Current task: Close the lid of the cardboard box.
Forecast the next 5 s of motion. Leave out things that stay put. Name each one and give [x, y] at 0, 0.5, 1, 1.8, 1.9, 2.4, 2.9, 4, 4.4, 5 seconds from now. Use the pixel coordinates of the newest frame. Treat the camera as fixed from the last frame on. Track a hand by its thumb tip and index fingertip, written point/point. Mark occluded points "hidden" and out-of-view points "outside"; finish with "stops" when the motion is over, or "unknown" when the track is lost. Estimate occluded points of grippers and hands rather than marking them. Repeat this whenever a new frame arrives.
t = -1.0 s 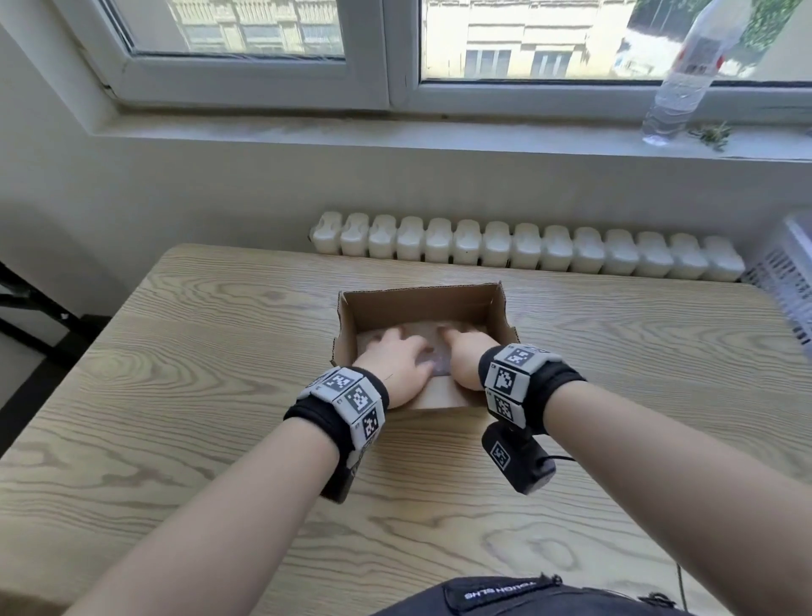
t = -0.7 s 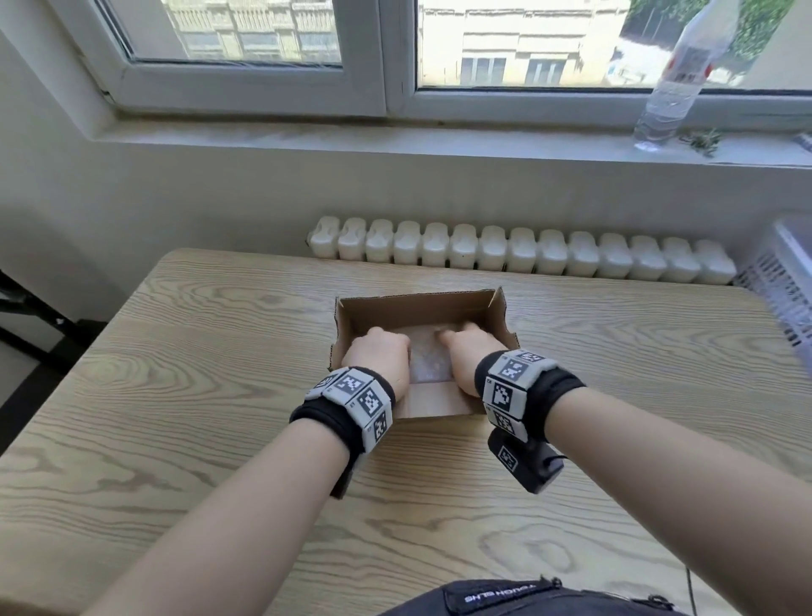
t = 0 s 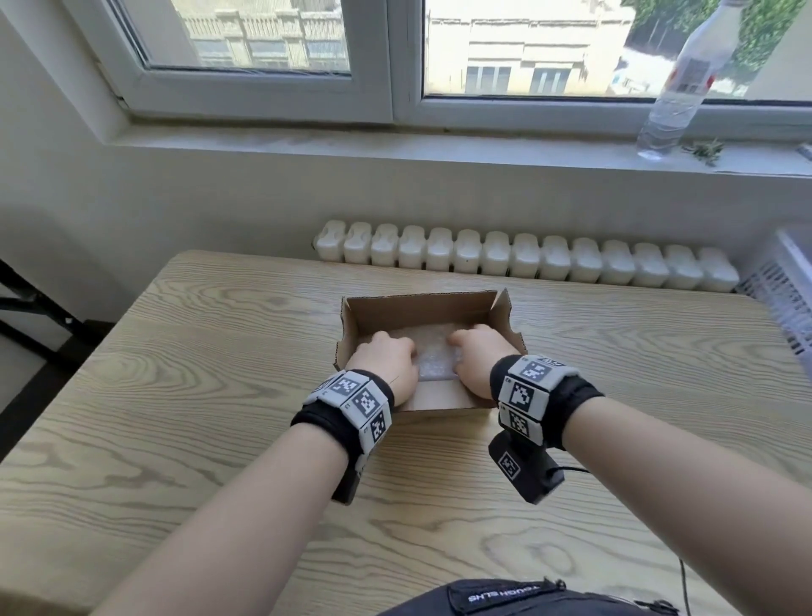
left hand: [411, 361]/[413, 352] [392, 369]/[361, 332] [413, 374]/[384, 327] [432, 414]/[389, 340] [431, 408]/[389, 340] [397, 363]/[382, 362] [410, 362]/[399, 363] [413, 383]/[400, 357] [418, 378]/[404, 331] [415, 376]/[404, 335]
right hand: [460, 361]/[447, 341] [477, 319]/[457, 286] [491, 317]/[479, 277] [453, 425]/[456, 343] [451, 415]/[455, 346] [461, 358]/[469, 352] [452, 351]/[457, 356] [435, 355]/[443, 335] [433, 363]/[445, 346] [441, 381]/[440, 336]

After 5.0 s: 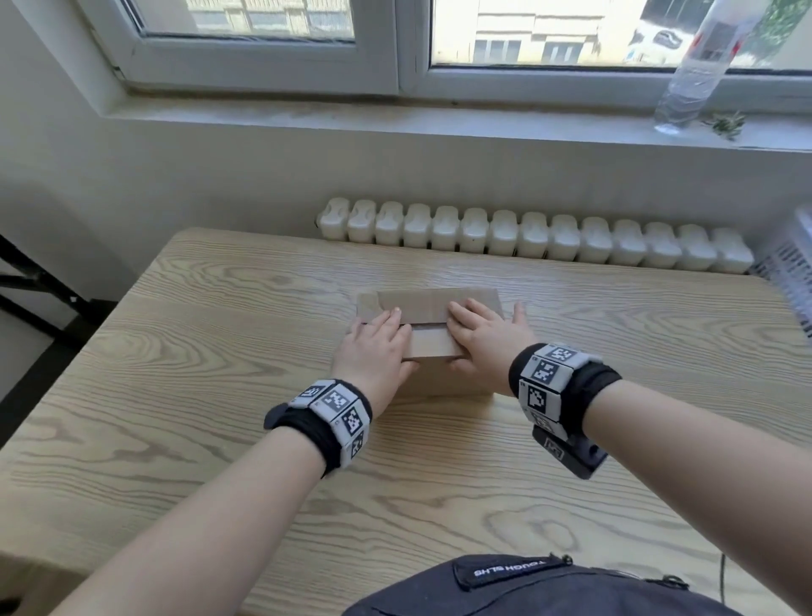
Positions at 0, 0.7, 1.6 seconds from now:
cardboard box: [430, 339] [471, 304] [474, 289]
left hand: [420, 355]/[409, 314] [456, 316]/[442, 274] [460, 299]/[447, 258]
right hand: [446, 360]/[446, 315] [483, 320]/[498, 276] [484, 301]/[496, 260]

